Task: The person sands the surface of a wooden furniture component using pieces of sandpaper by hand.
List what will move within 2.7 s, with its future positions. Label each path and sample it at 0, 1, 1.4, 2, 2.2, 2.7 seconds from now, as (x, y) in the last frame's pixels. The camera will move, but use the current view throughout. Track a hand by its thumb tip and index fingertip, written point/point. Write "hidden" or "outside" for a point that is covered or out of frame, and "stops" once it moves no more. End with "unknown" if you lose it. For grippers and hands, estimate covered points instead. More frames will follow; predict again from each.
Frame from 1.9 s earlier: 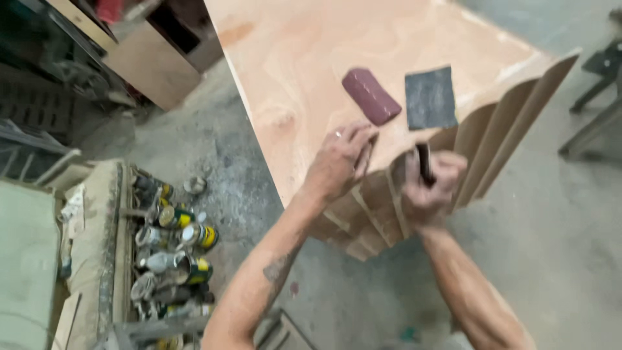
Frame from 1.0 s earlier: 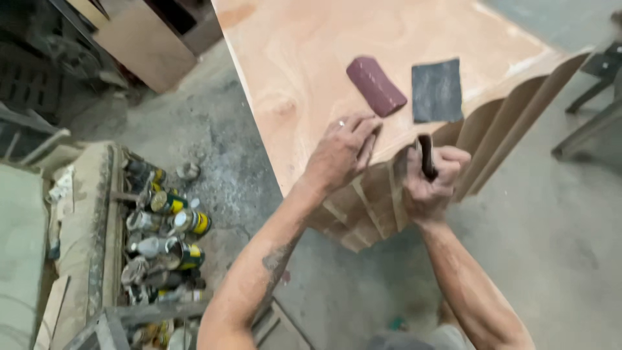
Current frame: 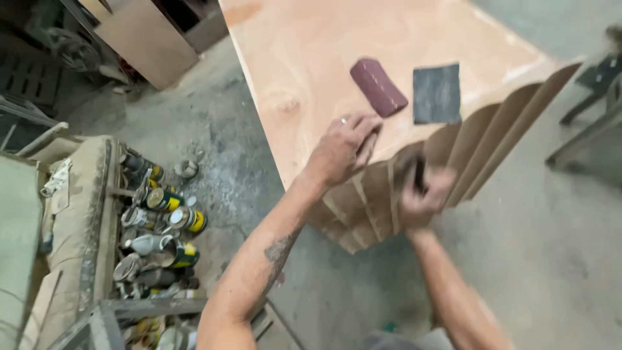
flat folded maroon sandpaper: (420, 174) (571, 287) (605, 259) (533, 247) (519, 227) (504, 198)
left hand: (374, 135)/(380, 122) (482, 176)/(430, 177) (526, 143)/(466, 150) (494, 156)/(457, 154) (469, 199)/(438, 188) (542, 181)/(477, 197)
right hand: (415, 171)/(421, 178) (557, 292)/(565, 276) (588, 267)/(592, 247) (528, 260)/(529, 239) (512, 240)/(514, 217) (506, 202)/(503, 194)

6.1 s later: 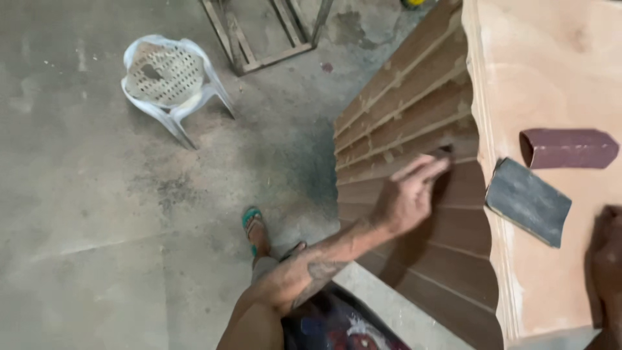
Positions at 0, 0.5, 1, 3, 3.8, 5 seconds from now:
flat folded maroon sandpaper: (442, 154) (418, 165) hidden (316, 209) (274, 198) (329, 138)
left hand: (424, 186)/(454, 163) (392, 187)/(415, 171) (406, 174)/(417, 151) (318, 186)/(317, 181) (295, 148)/(297, 153) (347, 75)/(375, 99)
right hand: (604, 225)/(602, 218) (613, 217)/(603, 215) (618, 224)/(600, 223) unknown

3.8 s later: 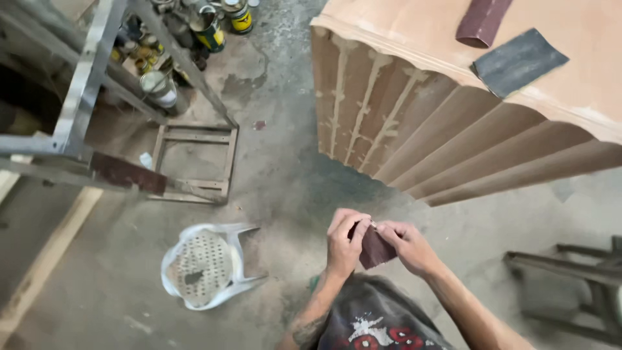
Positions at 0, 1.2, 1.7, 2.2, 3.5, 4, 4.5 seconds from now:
flat folded maroon sandpaper: (375, 247) (356, 179) (441, 130) (555, 64) stops
curved maroon sandpaper: (483, 19) (483, 19) (491, 3) (427, 76) (423, 110) (439, 104) (447, 98)
left hand: (366, 219)/(369, 218) (337, 152)/(369, 142) (486, 21)/outside (460, 38)/(419, 69) (470, 12)/(500, 3) (469, 14)/(498, 4) (472, 12)/outside
right hand: (379, 224)/(381, 243) (334, 166)/(349, 156) (583, 28)/outside (415, 94)/(496, 61) (417, 84)/(450, 67) (425, 78)/(453, 68) (431, 73)/(455, 62)

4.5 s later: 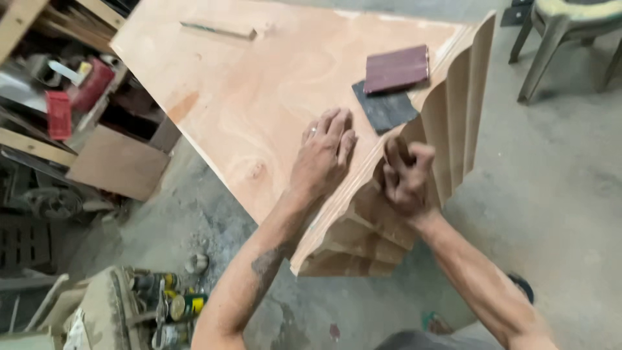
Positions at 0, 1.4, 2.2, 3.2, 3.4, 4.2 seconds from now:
curved maroon sandpaper: (399, 153) (399, 177) (396, 156) (398, 177) (396, 156) (398, 171)
right hand: (391, 169)/(390, 148) (391, 184)/(385, 161) (388, 181)/(387, 149) (393, 177)/(388, 153) (387, 163)/(388, 135) (387, 182)/(388, 155)

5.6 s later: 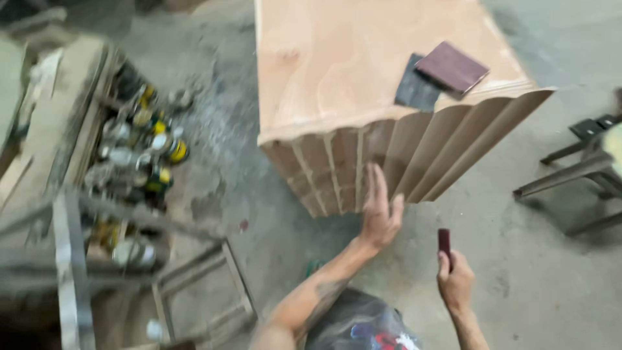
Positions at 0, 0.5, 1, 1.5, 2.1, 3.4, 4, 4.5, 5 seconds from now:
curved maroon sandpaper: (444, 245) (442, 240) (455, 170) (411, 144) (407, 144) (410, 134) (408, 128) (408, 151) (404, 171)
left hand: (398, 196)/(375, 169) (460, 158)/(425, 132) (362, 105)/(357, 87) (360, 96)/(339, 77) (356, 99)/(336, 75) (353, 99)/(330, 76) stops
right hand: (441, 256)/(442, 253) (446, 246)/(443, 239) (455, 185)/(455, 161) (400, 162)/(407, 143) (389, 149)/(406, 131) (396, 150)/(408, 133) (394, 147)/(399, 128) (392, 164)/(402, 146) (396, 187)/(403, 172)

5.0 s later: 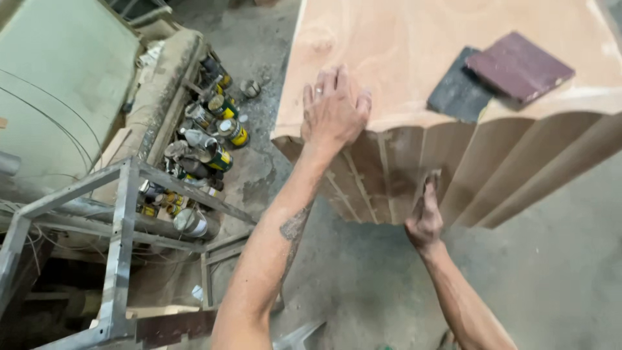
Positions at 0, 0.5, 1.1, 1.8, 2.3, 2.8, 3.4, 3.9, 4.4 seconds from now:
curved maroon sandpaper: (432, 185) (430, 161) (426, 161) (424, 162) (434, 116) (416, 326) (569, 334) (547, 301) (471, 254)
left hand: (368, 94)/(345, 67) (369, 92)/(344, 63) (370, 91)/(345, 59) (367, 92)/(341, 62) (366, 94)/(339, 64) (357, 97)/(341, 65) (456, 190)/(430, 179) (465, 219)/(447, 206) (468, 272)/(466, 258)
right hand: (420, 202)/(429, 186) (406, 173)/(424, 156) (399, 175)/(425, 153) (400, 177)/(422, 158) (406, 148)/(428, 131) (420, 338)/(414, 308) outside/(564, 329) (567, 314)/(548, 297) (478, 248)/(485, 240)

